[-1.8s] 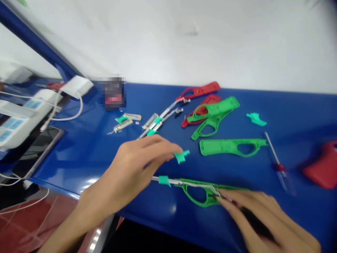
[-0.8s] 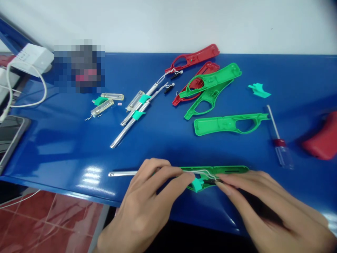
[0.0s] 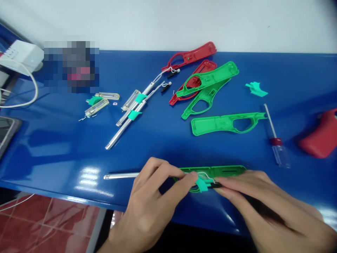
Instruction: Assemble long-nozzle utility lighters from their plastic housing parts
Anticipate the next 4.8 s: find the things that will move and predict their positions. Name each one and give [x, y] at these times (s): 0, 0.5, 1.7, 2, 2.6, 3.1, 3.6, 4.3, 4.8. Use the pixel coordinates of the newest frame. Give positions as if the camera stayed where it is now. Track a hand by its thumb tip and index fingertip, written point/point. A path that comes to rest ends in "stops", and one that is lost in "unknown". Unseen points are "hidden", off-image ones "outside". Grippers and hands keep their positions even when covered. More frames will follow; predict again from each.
left hand: [179, 179]/[197, 180] [184, 179]/[200, 178] [176, 180]/[195, 181] [179, 178]/[190, 185] [178, 178]/[194, 182] [174, 177]/[193, 180] [178, 177]/[192, 184] stops

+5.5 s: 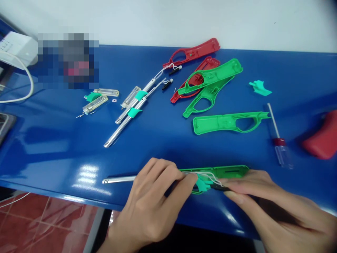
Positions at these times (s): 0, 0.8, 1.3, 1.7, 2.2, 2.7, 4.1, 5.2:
teal plastic trigger: [203, 184] [205, 183] [210, 183] [208, 183] [202, 180] [203, 179] [200, 177] [196, 177]
left hand: [181, 177]/[196, 179] [180, 178]/[197, 180] [183, 181]/[202, 179] [184, 179]/[200, 182] [184, 175]/[195, 180] [178, 175]/[196, 180] [170, 172]/[186, 169] [171, 173]/[186, 168]
right hand: [227, 185]/[229, 188] [227, 186]/[229, 188] [220, 201]/[223, 189] [223, 185]/[223, 188] [222, 185]/[216, 185] [218, 184]/[212, 179] [211, 185]/[201, 172] [212, 184]/[200, 177]

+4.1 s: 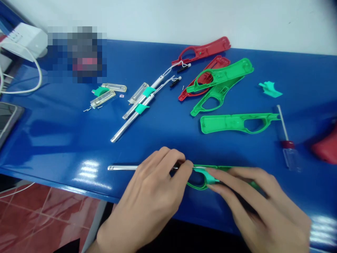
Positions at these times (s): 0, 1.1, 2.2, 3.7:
left hand: [177, 170]/[193, 167] [177, 170]/[192, 166] [190, 172]/[198, 174] [195, 177]/[207, 172]
right hand: [217, 184]/[208, 171] [218, 183]/[207, 175] [218, 188]/[213, 167] [227, 182]/[223, 185]

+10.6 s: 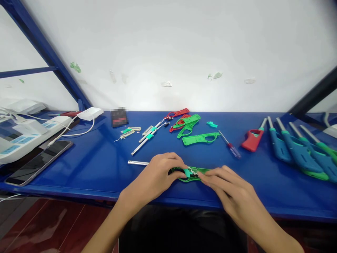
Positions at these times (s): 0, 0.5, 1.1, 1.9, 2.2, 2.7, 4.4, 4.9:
left hand: [185, 173]/[190, 174] [188, 175]/[190, 172] [188, 175]/[190, 172] [189, 175]/[191, 172] [189, 176]/[191, 171] [184, 172]/[189, 172] [184, 175]/[183, 163] unknown
right hand: [209, 182]/[198, 178] [208, 182]/[198, 178] [208, 178]/[202, 178] [210, 180]/[199, 178] [210, 179]/[199, 176] [210, 180]/[200, 176] [214, 191]/[203, 183] [211, 187]/[203, 181]

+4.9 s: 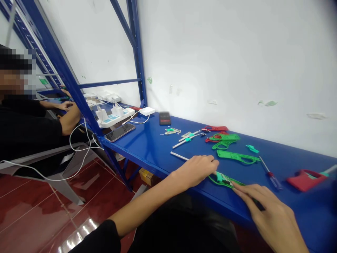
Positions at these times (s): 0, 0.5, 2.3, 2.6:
right hand: [241, 193]/[233, 188] [234, 190]/[234, 184] [233, 188]/[236, 180] [235, 189]/[237, 182]

